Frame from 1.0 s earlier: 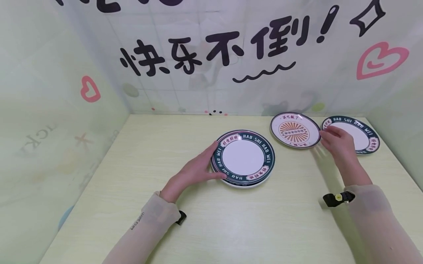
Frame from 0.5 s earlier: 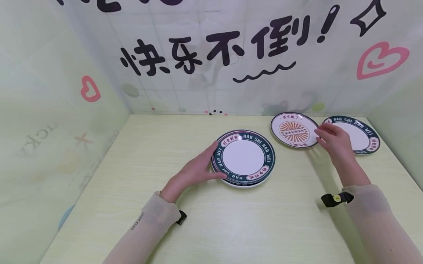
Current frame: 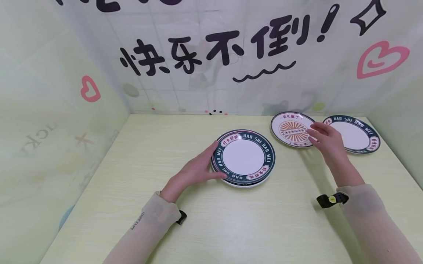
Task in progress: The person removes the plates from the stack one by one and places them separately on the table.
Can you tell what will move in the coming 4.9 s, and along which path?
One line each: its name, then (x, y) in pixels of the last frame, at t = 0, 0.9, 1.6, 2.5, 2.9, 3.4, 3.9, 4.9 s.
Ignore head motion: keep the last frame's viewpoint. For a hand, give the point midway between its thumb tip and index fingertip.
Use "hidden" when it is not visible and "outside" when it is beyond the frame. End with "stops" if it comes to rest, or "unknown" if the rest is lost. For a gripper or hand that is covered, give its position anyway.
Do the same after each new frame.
right hand: (301, 125) (291, 125) (280, 130) (270, 138) (265, 142) (263, 145) stops

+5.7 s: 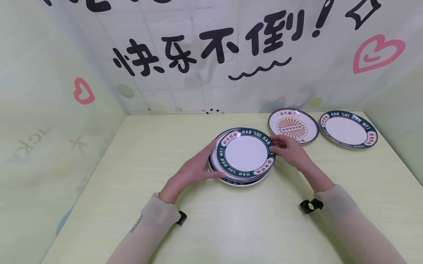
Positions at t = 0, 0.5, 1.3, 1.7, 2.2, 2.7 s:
green-rimmed white plate: (245, 153) (252, 153) (259, 151) (266, 150) (275, 149) (279, 149)
right hand: (264, 143) (269, 143) (278, 142) (287, 141) (296, 143) (300, 143)

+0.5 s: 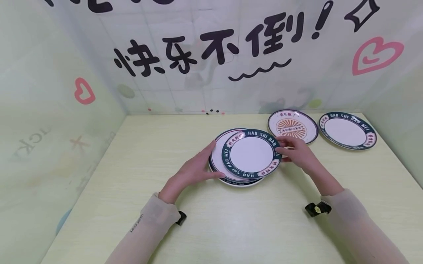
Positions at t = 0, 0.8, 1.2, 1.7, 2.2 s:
green-rimmed white plate: (252, 154) (258, 152) (266, 150) (275, 150) (279, 150)
right hand: (269, 144) (278, 143) (286, 142) (296, 143) (300, 144)

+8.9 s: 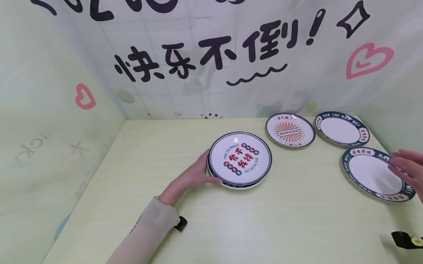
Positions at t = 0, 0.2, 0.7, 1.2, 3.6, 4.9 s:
right hand: (390, 154) (382, 150) (367, 146) (353, 144) (285, 135) (265, 147)

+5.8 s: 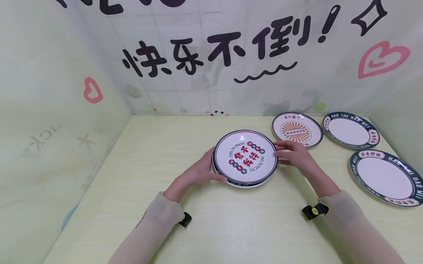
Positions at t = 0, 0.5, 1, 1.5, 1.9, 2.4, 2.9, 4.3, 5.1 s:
white plate with red characters: (246, 156) (246, 156) (250, 156) (253, 155) (255, 154) (259, 153) (271, 152) hidden (317, 176)
left hand: (219, 161) (219, 161) (219, 162) (218, 161) (219, 162) (218, 161) (217, 161) (213, 153) (214, 153)
right hand: (267, 148) (267, 149) (271, 147) (275, 146) (277, 145) (281, 144) (294, 145) unknown

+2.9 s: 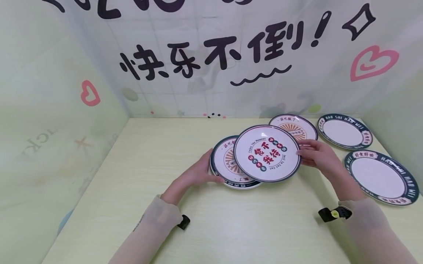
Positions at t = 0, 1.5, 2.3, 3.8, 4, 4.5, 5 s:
white plate with red characters: (267, 153) hidden (313, 177) stops
left hand: (214, 162) (210, 155) stops

